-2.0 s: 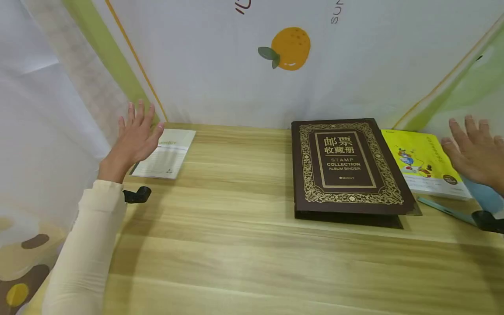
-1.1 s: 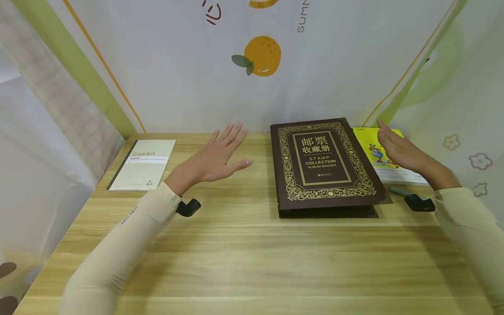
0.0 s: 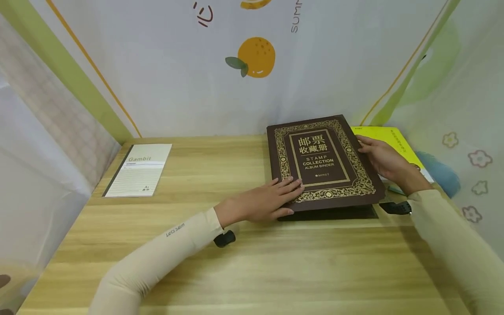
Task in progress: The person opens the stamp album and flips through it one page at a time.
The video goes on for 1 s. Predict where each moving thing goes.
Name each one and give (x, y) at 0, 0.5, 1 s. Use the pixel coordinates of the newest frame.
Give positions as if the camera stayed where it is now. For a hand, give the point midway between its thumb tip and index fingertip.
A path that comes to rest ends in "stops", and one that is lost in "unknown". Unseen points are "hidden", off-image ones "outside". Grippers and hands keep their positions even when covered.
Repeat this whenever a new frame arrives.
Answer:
brown stamp album binder: (321, 164) (319, 155) (313, 144)
left hand: (300, 201) (294, 198) (318, 168)
right hand: (358, 138) (355, 116) (341, 98)

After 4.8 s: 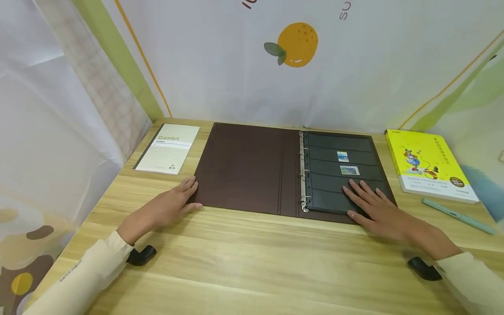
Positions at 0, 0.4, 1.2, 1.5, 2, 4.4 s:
black stamp page: (345, 172) (345, 172) (347, 173) (347, 172) (346, 171) (341, 141)
left hand: (198, 194) (223, 188) unknown
right hand: (347, 201) (350, 187) (358, 144) (358, 142) (372, 129) (371, 110)

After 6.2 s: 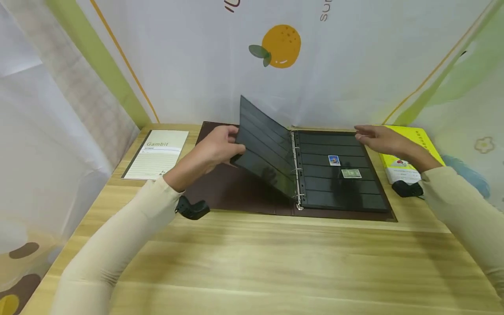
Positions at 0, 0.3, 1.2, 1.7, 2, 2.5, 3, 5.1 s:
black stamp page: (266, 149) (259, 160) (262, 164) (257, 164) stops
left hand: (242, 139) (225, 166) (243, 182) (271, 199) (270, 199) unknown
right hand: (355, 131) (349, 156) (360, 137) (356, 136) (357, 133) (362, 129) (365, 148) unknown

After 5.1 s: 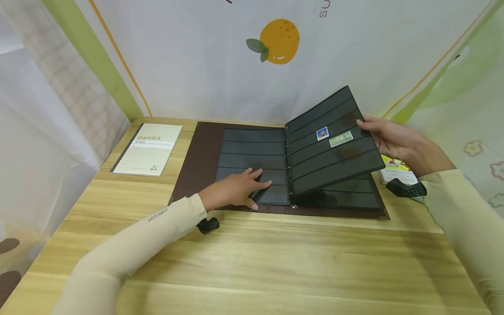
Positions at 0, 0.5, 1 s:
left hand: (266, 196) (362, 150) unknown

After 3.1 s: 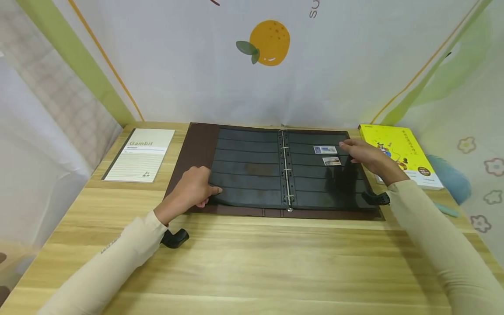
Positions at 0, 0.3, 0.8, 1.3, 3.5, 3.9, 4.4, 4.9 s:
black stamp page: (327, 169) (327, 169) (327, 168) (327, 166) hidden hidden (325, 134) (310, 127)
left hand: (215, 193) (216, 197) (246, 178) unknown
right hand: (344, 141) (346, 138) (347, 137) (357, 135) unknown

